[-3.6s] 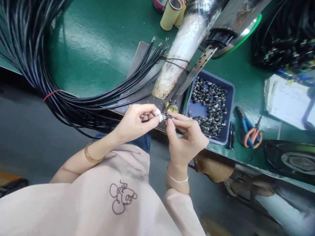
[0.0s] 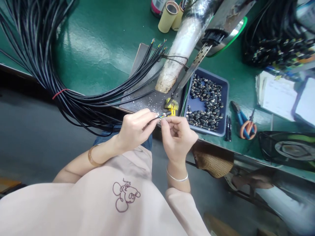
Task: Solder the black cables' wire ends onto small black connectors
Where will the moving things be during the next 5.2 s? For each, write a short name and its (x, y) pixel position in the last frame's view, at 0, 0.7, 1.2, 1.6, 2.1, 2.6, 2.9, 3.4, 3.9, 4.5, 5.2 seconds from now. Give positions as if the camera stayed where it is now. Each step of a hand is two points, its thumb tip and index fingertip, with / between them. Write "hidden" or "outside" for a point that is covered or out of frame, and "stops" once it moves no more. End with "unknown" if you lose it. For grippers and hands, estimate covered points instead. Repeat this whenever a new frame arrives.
black cable: (149, 123) (146, 121) (145, 120) (145, 120) (146, 116) (147, 113) (149, 112) stops
small black connector: (166, 117) (168, 119) (168, 118) (165, 119) (167, 114) (167, 110) (168, 109) (170, 107) (170, 107) (170, 107) (169, 110)
thin silver solder wire: (185, 105) (185, 104) (185, 102) (186, 105) (189, 103) (184, 99) (185, 98) stops
left hand: (158, 119)/(159, 124) (162, 122)/(161, 125) (162, 122)/(160, 124) (163, 122)/(158, 119) (162, 117)/(156, 115) (167, 114)/(156, 111) (163, 113)/(157, 110) (169, 111)/(159, 109) (167, 111)/(159, 108) (166, 111)/(160, 108) (164, 115)/(159, 110)
right hand: (162, 119)/(161, 124) (169, 117)/(165, 122) (170, 117)/(168, 115) (163, 120)/(161, 122) (184, 119)/(188, 117) (166, 115)/(165, 121) (166, 114)/(167, 119) (168, 112)/(168, 116) (167, 112)/(168, 117) (168, 110)/(168, 114) (166, 115)/(167, 119)

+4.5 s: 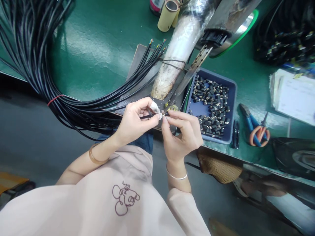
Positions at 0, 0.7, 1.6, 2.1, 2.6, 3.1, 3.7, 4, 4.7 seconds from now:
black cable: (147, 117) (145, 118) (146, 115) (146, 114) (147, 127) (129, 136) hidden hidden hidden
small black connector: (166, 114) (166, 118) (167, 113) (167, 113) (168, 129) hidden hidden hidden hidden
black cable: hidden hidden hidden hidden hidden hidden (138, 92) (147, 98) (147, 119)
small black connector: hidden hidden hidden hidden hidden hidden hidden (195, 117) (169, 126)
thin silver solder wire: (185, 102) (184, 104) (185, 103) (185, 101) (190, 107) (206, 100) (210, 88) (210, 85) (184, 106)
left hand: (163, 118)/(155, 116) (160, 123)/(155, 117) (166, 120)/(155, 112) (163, 119)/(156, 112) (160, 132)/(155, 128) (136, 139)/(142, 132) (127, 104)/(136, 97) (136, 102)/(139, 103) (162, 126)/(153, 119)
right hand: (165, 117)/(164, 122) (163, 122)/(163, 127) (166, 119)/(166, 123) (165, 120)/(166, 125) (188, 128)/(185, 129) (215, 132)/(221, 135) (195, 118)/(197, 123) (194, 116)/(198, 119) (167, 130)/(168, 133)

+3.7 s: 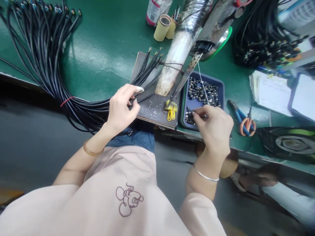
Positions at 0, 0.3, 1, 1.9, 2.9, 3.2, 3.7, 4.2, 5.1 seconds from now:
black cable: (144, 91) (150, 97) (154, 114) (150, 119) (151, 124) (151, 125) (157, 126) (146, 121) (151, 115)
small black connector: hidden (193, 113) (173, 118) (175, 116) (169, 118) (168, 119) (170, 117) (173, 114) (169, 112)
thin silver solder wire: (203, 87) (203, 84) (185, 100) stops
left hand: (134, 103)/(142, 95) (141, 101)/(143, 102) (168, 118)/(159, 113) (162, 117)/(162, 121) (164, 121)/(157, 134) (164, 123)/(156, 135) (165, 123)/(167, 125) (165, 118)/(154, 126) (168, 112)/(160, 118)
right hand: (193, 113)/(195, 117) (192, 111)/(196, 113) (172, 122)/(173, 124) (175, 120)/(175, 122) (168, 122)/(166, 122) (167, 122)/(165, 123) (169, 121)/(167, 122) (173, 121)/(171, 117) (170, 116)/(170, 121)

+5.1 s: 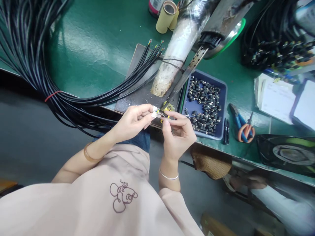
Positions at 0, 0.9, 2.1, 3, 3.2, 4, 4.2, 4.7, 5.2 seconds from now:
black cable: (144, 117) (145, 113) (144, 117) (144, 119) (144, 120) (141, 123) (142, 123) (142, 119) (143, 114)
small black connector: (164, 115) (166, 111) (164, 112) (166, 115) (169, 118) (160, 127) (161, 125) (161, 116) (164, 111)
left hand: (162, 115)/(153, 120) (167, 111)/(153, 118) (159, 114)/(154, 119) (160, 119)/(153, 123) (161, 122)/(155, 124) (157, 123)/(149, 128) (154, 123)/(151, 129) (158, 117)/(148, 127) (161, 112)/(152, 120)
right hand: (164, 118)/(165, 124) (165, 117)/(166, 123) (161, 115)/(161, 119) (164, 119)/(164, 122) (168, 120)/(171, 123) (162, 126)/(165, 130) (162, 122)/(163, 125) (161, 118)/(161, 123) (163, 113)/(162, 117)

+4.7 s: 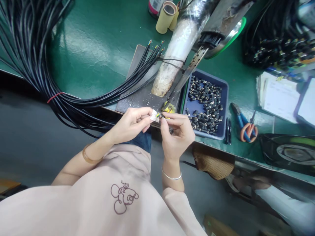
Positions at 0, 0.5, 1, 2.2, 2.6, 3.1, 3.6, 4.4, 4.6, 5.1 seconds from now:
black cable: (143, 119) (144, 115) (145, 113) (143, 119) (145, 115) (146, 111) (146, 110) (145, 122) (140, 123) (141, 126)
small black connector: (162, 116) (165, 111) (166, 110) (165, 117) (165, 113) (167, 109) (167, 110) (171, 124) (165, 127) (164, 131)
thin silver solder wire: (182, 104) (183, 101) (185, 99) (191, 107) (184, 102) (185, 98) (186, 99) (185, 106) (184, 108) (184, 111)
left hand: (159, 117)/(149, 127) (162, 112)/(154, 121) (163, 112)/(155, 121) (158, 118)/(152, 126) (159, 115)/(155, 122) (168, 110)/(159, 119) (169, 108)/(158, 118) (160, 124)/(155, 129) (158, 124)/(146, 134) (161, 133)/(147, 138)
right hand: (162, 118)/(162, 123) (164, 113)/(163, 117) (165, 114)/(165, 120) (196, 128)/(207, 125) (165, 117)/(165, 120) (165, 113)/(165, 117) (166, 116)/(167, 121) (168, 123)/(165, 122) (163, 127)/(160, 121) (165, 125)/(155, 127)

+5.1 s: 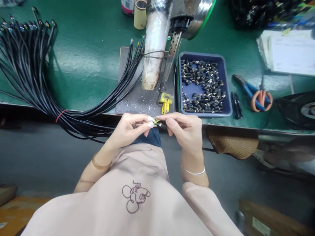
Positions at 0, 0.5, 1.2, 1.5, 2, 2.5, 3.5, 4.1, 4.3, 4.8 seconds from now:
small black connector: (163, 123) (162, 120) (164, 119) (162, 119) (161, 118) (163, 118) (163, 119) (161, 115) (165, 118) (164, 118)
left hand: (160, 125)/(149, 133) (156, 122)/(150, 127) (156, 122)/(151, 131) (154, 120)/(148, 130) (153, 119)/(150, 127) (156, 122)/(153, 126) stops
right hand: (162, 117)/(155, 120) (164, 120)/(157, 120) (164, 119)/(157, 118) (163, 120)/(157, 118) (162, 119)/(155, 116) (165, 118)/(160, 116) (164, 120)/(158, 117) (164, 124)/(159, 115) (164, 118)/(160, 114) (162, 118)/(158, 118)

